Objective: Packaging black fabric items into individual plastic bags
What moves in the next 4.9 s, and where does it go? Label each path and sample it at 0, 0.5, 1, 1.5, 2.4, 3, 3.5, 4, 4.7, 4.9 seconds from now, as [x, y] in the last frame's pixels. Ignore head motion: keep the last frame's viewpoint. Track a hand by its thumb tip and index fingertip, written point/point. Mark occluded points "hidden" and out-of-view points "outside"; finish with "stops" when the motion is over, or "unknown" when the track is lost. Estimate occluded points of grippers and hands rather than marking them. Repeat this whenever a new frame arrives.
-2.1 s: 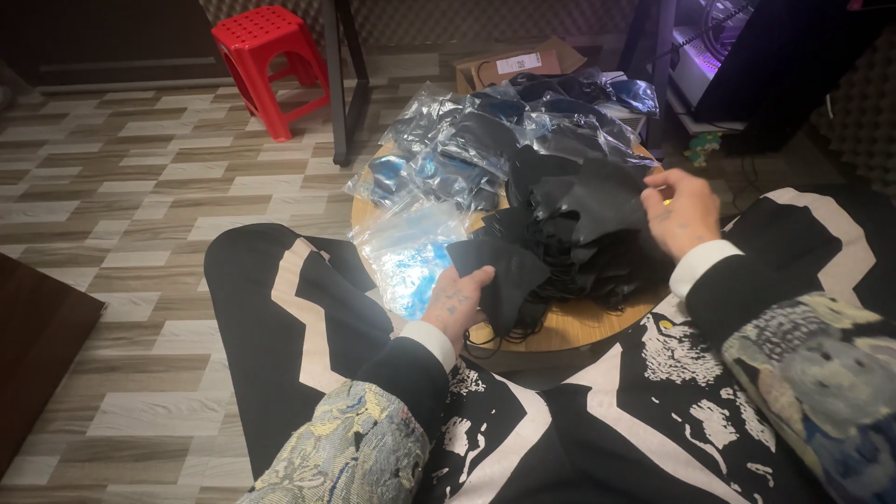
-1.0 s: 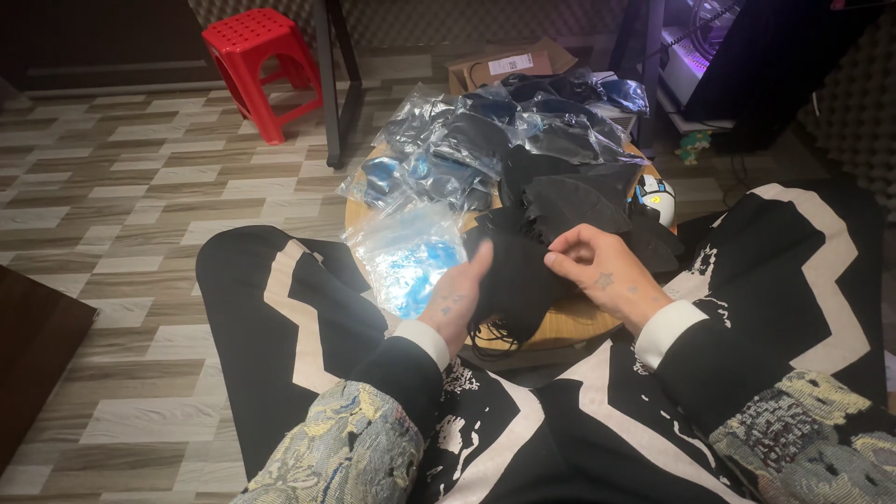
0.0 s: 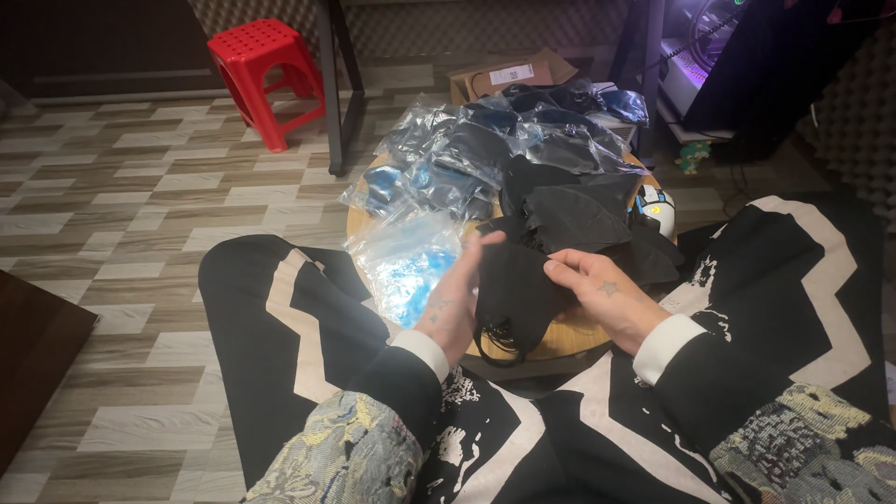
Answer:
stack of black fabric masks: [515, 293] [496, 291] [503, 290] [502, 291] [494, 288] [511, 293] [515, 293] [517, 294] [506, 291] [505, 291]
black fabric mask: [578, 217] [578, 217] [578, 217] [571, 217] [511, 280] [516, 285] hidden hidden hidden hidden
left hand: [481, 223]/[515, 227] [479, 264]/[468, 278] [488, 262]/[475, 276] [486, 266]/[475, 280] [480, 257]/[499, 267] [483, 223]/[490, 258] [467, 231]/[502, 223] [469, 226]/[510, 228] [485, 258]/[476, 274] [485, 259]/[477, 274]
right hand: [547, 264]/[534, 269] [575, 248]/[573, 240] [596, 236]/[613, 206] [605, 223]/[615, 210] [551, 266]/[545, 252] [551, 277]/[555, 269] [550, 271]/[539, 278] [548, 265]/[535, 274] [580, 237]/[580, 229] [586, 232]/[591, 216]

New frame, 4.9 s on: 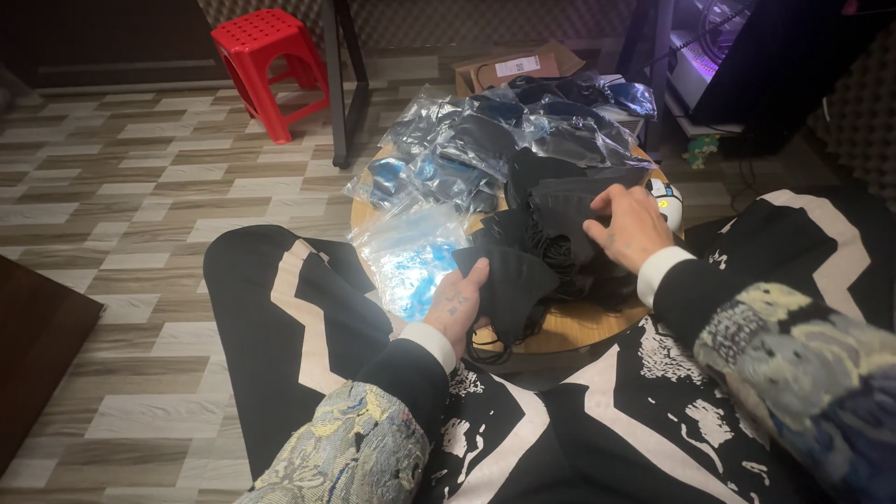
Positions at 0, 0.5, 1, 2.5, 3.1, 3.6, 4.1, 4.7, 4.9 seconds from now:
black fabric mask: [571, 207] [571, 207] [589, 208] [526, 279] hidden hidden hidden hidden hidden
left hand: [490, 252]/[481, 267] [488, 254]/[480, 266] [475, 249]/[468, 263] [476, 219]/[509, 225] [474, 219]/[511, 224] [491, 250]/[483, 266] stops
right hand: [592, 225]/[597, 210] [593, 231]/[613, 195] [633, 184]/[633, 177] [557, 258]/[547, 262] [548, 256]/[535, 265] [572, 243]/[572, 236] [590, 230]/[606, 198] [611, 210]/[620, 193] [629, 193]/[626, 187]

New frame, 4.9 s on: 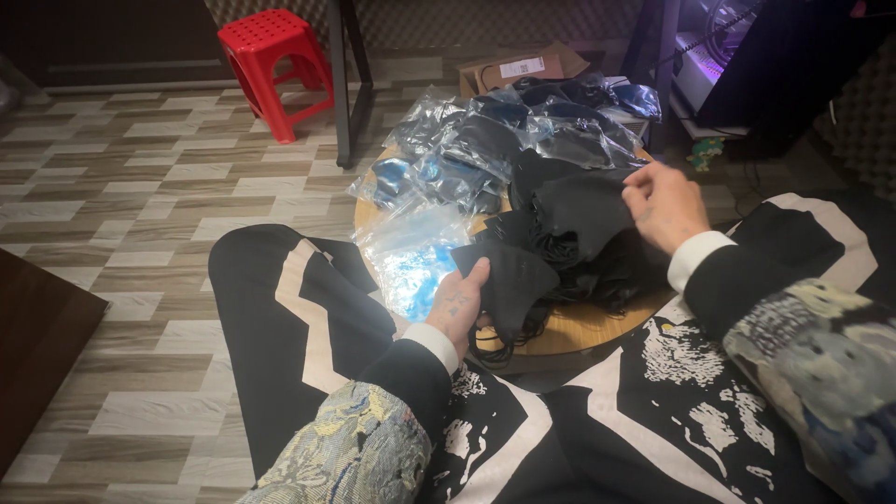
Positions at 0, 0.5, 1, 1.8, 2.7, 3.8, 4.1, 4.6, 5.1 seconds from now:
black fabric mask: [587, 209] [541, 271] [523, 281] hidden hidden hidden hidden hidden hidden
black fabric mask: hidden [585, 203] [585, 203] [585, 203] [585, 203] [585, 203] [585, 203] [598, 208] [515, 277]
left hand: [496, 252]/[486, 267] [479, 247]/[475, 262] [508, 254]/[507, 272] [466, 229]/[499, 222] [486, 251]/[480, 266] [490, 252]/[480, 269] [491, 251]/[481, 271] [486, 250]/[477, 267] [493, 246]/[493, 256]
right hand: [632, 195]/[628, 189] [575, 247]/[565, 241] [559, 273]/[565, 268] [553, 262]/[541, 268] [580, 241]/[577, 238] [586, 238]/[589, 234] [592, 235]/[596, 233] [634, 207]/[635, 197] [554, 271]/[546, 254]

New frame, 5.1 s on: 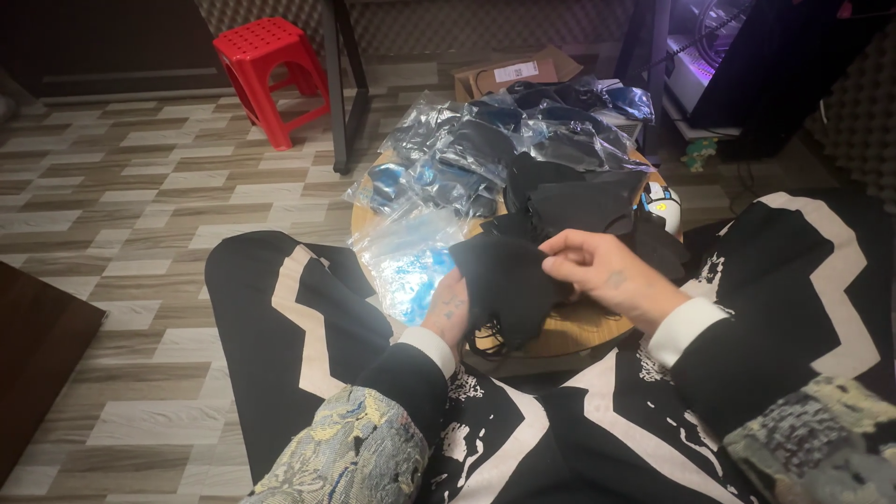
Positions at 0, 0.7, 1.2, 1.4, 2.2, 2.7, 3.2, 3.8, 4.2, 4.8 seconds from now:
stack of black fabric masks: [504, 288] [516, 289] [514, 286] [514, 287] [508, 282] [510, 281] [508, 281] [493, 271] [506, 283] [516, 285]
black fabric mask: [580, 204] [580, 204] [580, 204] [580, 204] [580, 204] [580, 204] [572, 208] [589, 213] [510, 272] [519, 278]
left hand: [487, 245]/[488, 256] [492, 234]/[490, 267] [459, 230]/[495, 217] [467, 231]/[502, 228] [482, 251]/[480, 266] [483, 252]/[482, 264] [482, 249]/[481, 265] [463, 245]/[459, 258] [485, 242]/[483, 257] [488, 235]/[488, 262]
right hand: [549, 269]/[540, 252] [553, 268]/[561, 256] [552, 257]/[541, 271] [545, 258]/[532, 272] [578, 241]/[578, 236] [589, 230]/[589, 228] [604, 212]/[610, 196] [630, 202]/[624, 203] [557, 268]/[557, 254] [553, 265]/[562, 254]

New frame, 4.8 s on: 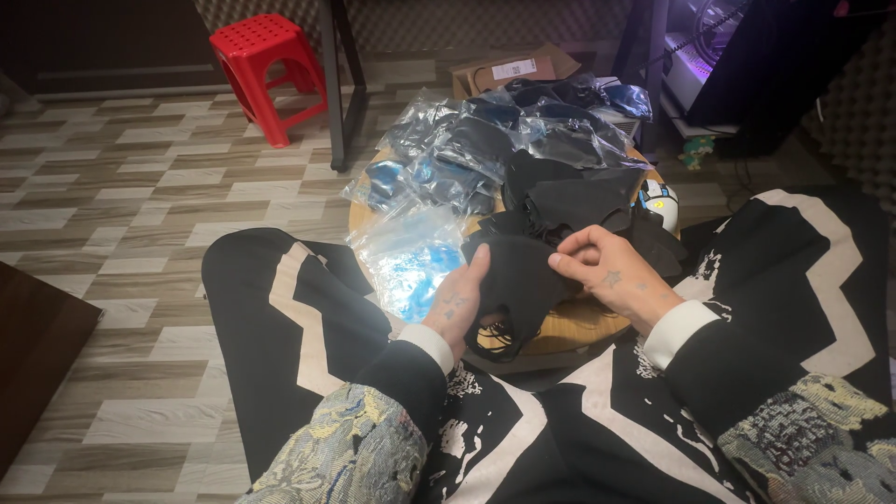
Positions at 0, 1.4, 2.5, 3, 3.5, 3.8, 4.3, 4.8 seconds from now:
stack of black fabric masks: [517, 284] [508, 284] [510, 283] [511, 282] [491, 273] [508, 283] [518, 287] [515, 284]
black fabric mask: [578, 200] [578, 200] [578, 200] [573, 211] [574, 248] [516, 273] [522, 280] hidden
left hand: [489, 235]/[489, 262] [480, 251]/[476, 267] [480, 249]/[479, 266] [480, 250]/[475, 264] [460, 243]/[458, 257] [489, 238]/[489, 256] [487, 229]/[492, 261] [457, 230]/[492, 219]
right hand: [554, 265]/[562, 254] [573, 246]/[573, 243] [587, 233]/[589, 232] [611, 221]/[613, 203] [601, 224]/[590, 219] [561, 264]/[565, 256] [556, 269]/[563, 262] [552, 258]/[543, 273]

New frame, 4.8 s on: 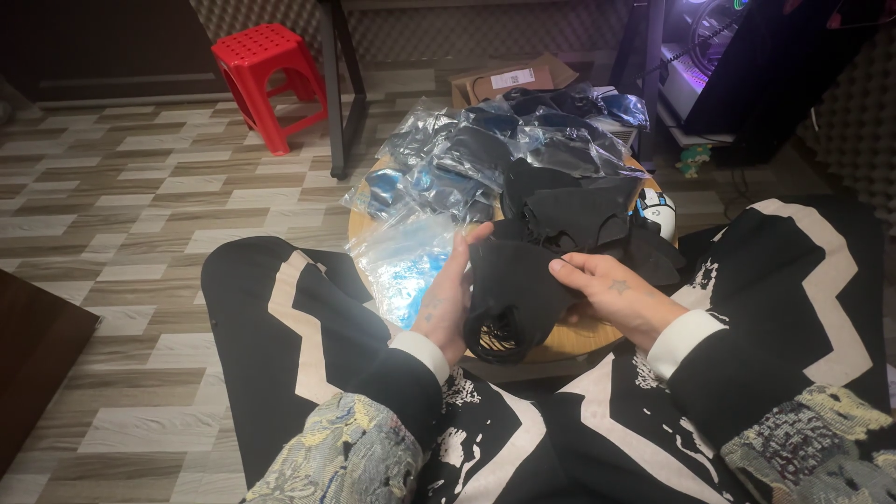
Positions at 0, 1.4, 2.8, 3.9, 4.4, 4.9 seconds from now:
black fabric mask: [578, 210] [578, 210] [573, 212] [520, 285] [520, 288] hidden
left hand: [456, 236]/[491, 224] [477, 253]/[473, 269] [476, 253]/[472, 269] [494, 242]/[493, 269] [481, 244]/[483, 269] [466, 235]/[500, 231]
right hand: [551, 263]/[542, 278] [575, 251]/[581, 239] [610, 205]/[607, 189] [556, 276]/[562, 270] [550, 269]/[546, 275] [545, 262]/[533, 277]

